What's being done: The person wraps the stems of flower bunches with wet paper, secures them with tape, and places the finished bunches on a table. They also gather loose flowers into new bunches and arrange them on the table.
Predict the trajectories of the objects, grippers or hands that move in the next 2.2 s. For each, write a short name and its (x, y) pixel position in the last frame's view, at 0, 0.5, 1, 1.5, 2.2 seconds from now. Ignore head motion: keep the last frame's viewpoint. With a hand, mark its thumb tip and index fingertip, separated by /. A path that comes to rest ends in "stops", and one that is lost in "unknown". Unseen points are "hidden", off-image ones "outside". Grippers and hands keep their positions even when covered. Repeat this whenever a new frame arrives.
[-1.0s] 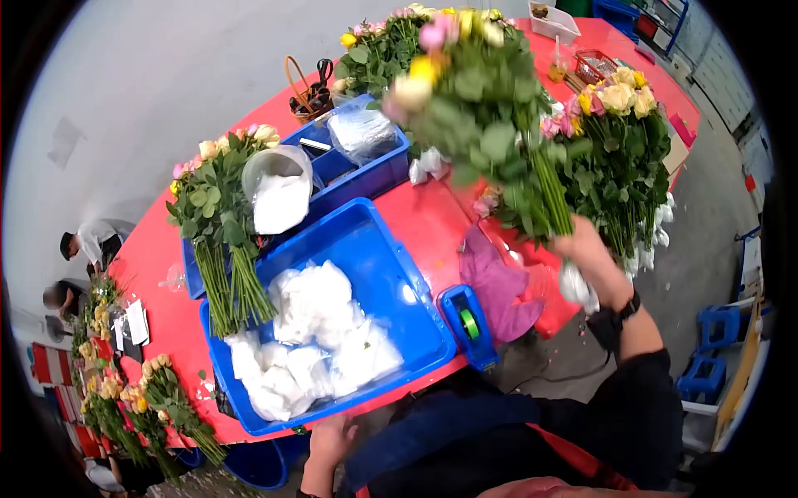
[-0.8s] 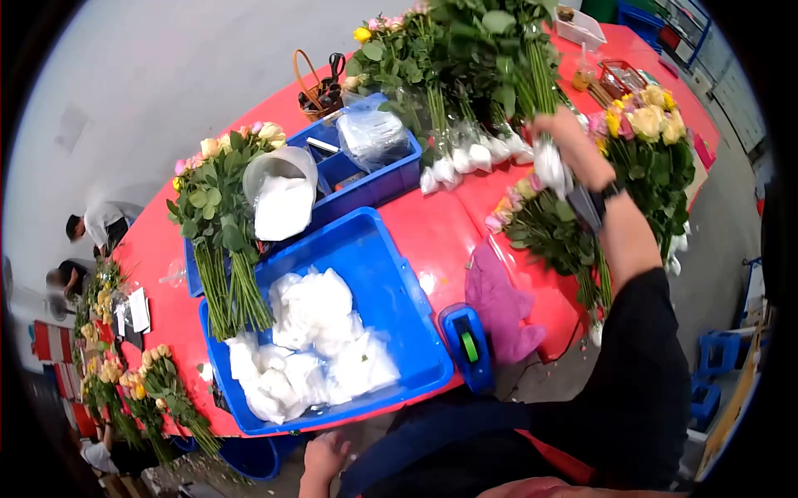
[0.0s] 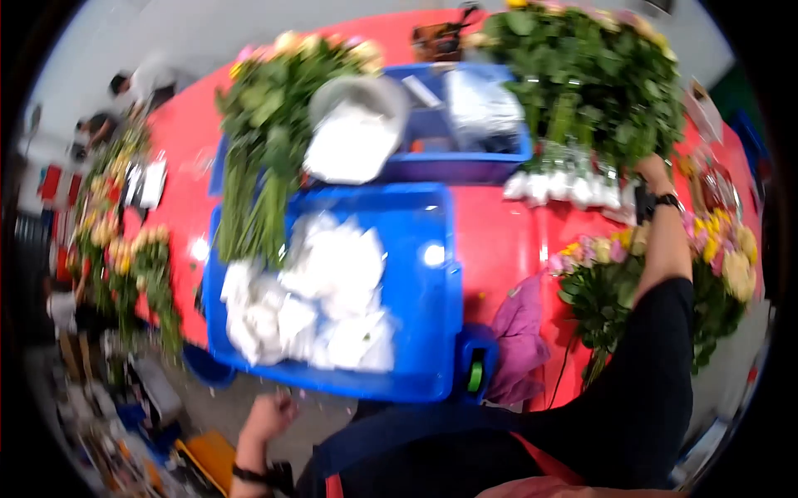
mixed rose bunch with wrapped stems: (642, 115) (595, 152) hidden hidden hidden
cream rose bunch with bare stems: (156, 280) (156, 280) (156, 280) (154, 275) (164, 375)
left hand: (298, 407)/(291, 404) (292, 196)/(260, 189) (162, 279)/(163, 278) (166, 307)/(170, 309) (200, 417)/(186, 398)
right hand: (636, 161)/(636, 151) (526, 271)/(512, 219) (394, 449)/(398, 427) (225, 399)/(223, 386) (218, 410)/(224, 404)

